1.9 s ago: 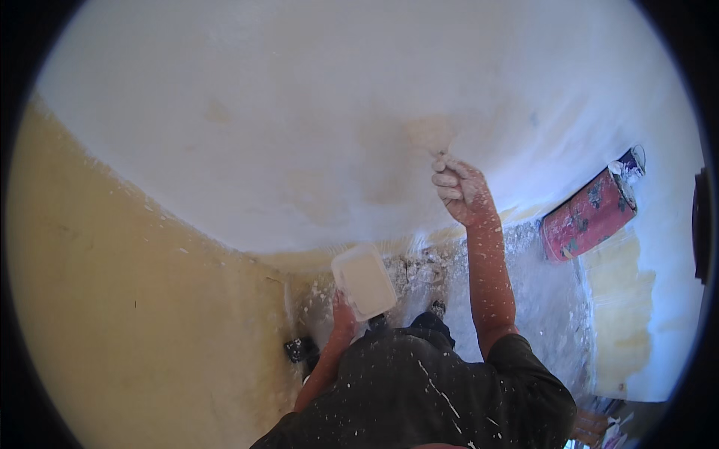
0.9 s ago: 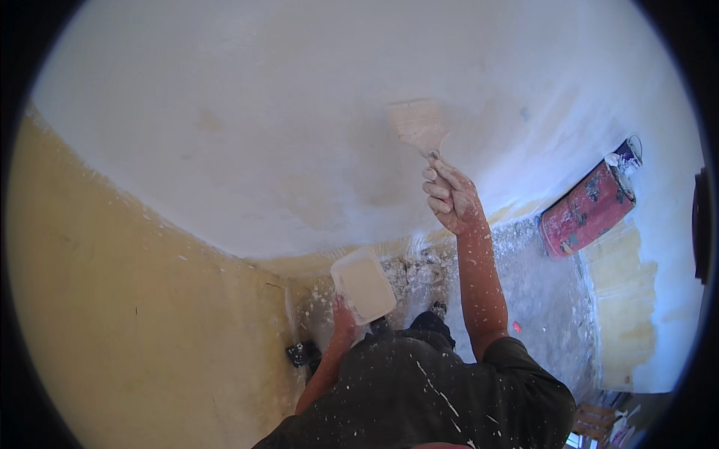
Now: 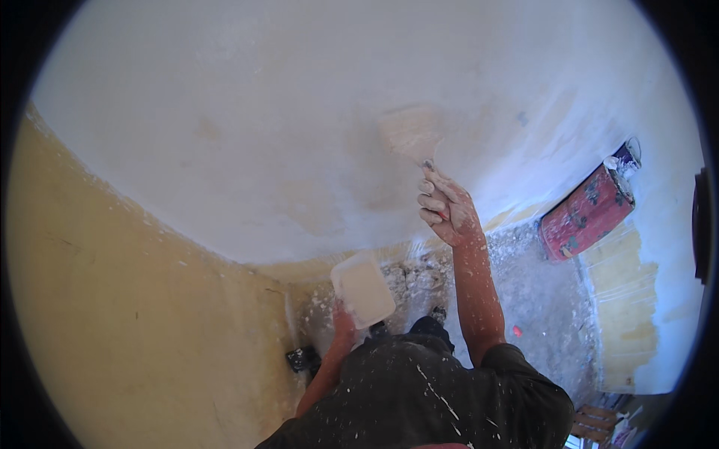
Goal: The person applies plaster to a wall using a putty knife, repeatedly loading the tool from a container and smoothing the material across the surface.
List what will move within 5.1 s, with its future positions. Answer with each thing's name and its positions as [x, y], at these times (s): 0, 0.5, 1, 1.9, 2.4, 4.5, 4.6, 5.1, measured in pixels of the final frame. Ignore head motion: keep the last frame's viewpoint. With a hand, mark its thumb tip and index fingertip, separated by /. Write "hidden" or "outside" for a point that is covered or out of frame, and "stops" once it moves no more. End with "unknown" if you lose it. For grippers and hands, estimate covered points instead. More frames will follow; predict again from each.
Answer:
wide plaster-coated brush: [415, 137] [420, 230] [431, 222] [462, 171] [463, 202] [502, 136] [492, 165] [464, 194]
white rectangular plaster container: [363, 290] [363, 289] [371, 279] [394, 276] [398, 276] [405, 276] stops
left hand: [346, 303]/[342, 291] [354, 303]/[342, 292] [368, 296]/[358, 281] [373, 289]/[379, 277] [379, 287]/[381, 276] [394, 291]/[390, 277] [388, 288]/[383, 279] [396, 290]/[389, 277]
right hand: [436, 176]/[426, 172] [426, 252]/[418, 251] [440, 244]/[430, 244] [465, 186]/[464, 188] [466, 209]/[459, 213] [516, 171]/[508, 166] [501, 193]/[496, 191] [472, 202]/[471, 204]

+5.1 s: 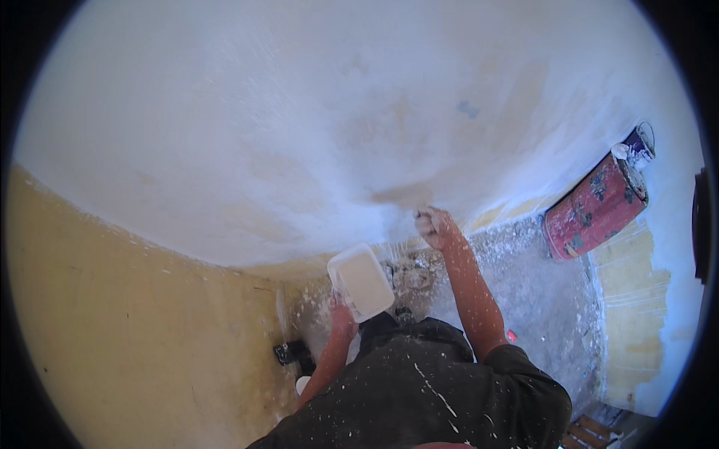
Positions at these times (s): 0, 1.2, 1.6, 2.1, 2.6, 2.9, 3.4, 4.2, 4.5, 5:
wide plaster-coated brush: [413, 200] [432, 141] [431, 201] [410, 139] [401, 205] [385, 134] [418, 221] [432, 210] [428, 209] [431, 169]
left hand: [347, 299]/[343, 285] [335, 298]/[338, 287] [338, 301]/[342, 289] [332, 302]/[341, 291] [333, 301]/[342, 289] [338, 305]/[344, 291] [335, 302]/[339, 291] stops
right hand: [423, 208]/[422, 210] [448, 166]/[440, 163] [437, 215]/[433, 216] [428, 173]/[421, 167] [405, 212]/[404, 212] [406, 174]/[398, 166] [420, 222]/[420, 222] [437, 226]/[434, 224] [427, 218]/[428, 220] [437, 198]/[426, 199]

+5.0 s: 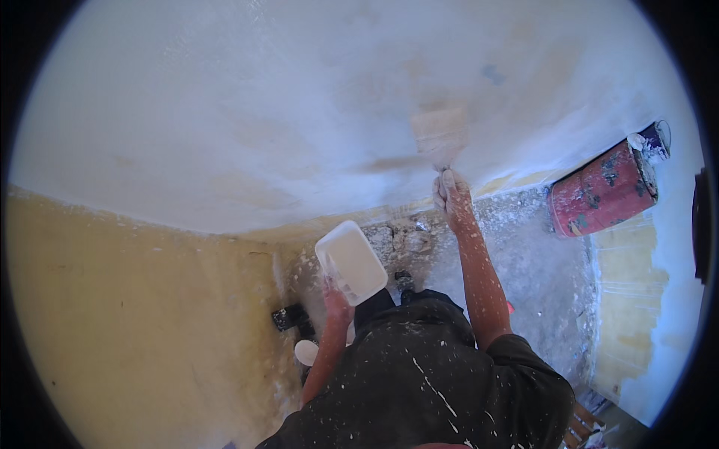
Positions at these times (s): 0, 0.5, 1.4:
wide plaster-coated brush: [440, 138] [417, 192] [414, 139]
right hand: [446, 172]/[433, 171] [421, 210]/[417, 216] [419, 173]/[411, 166]

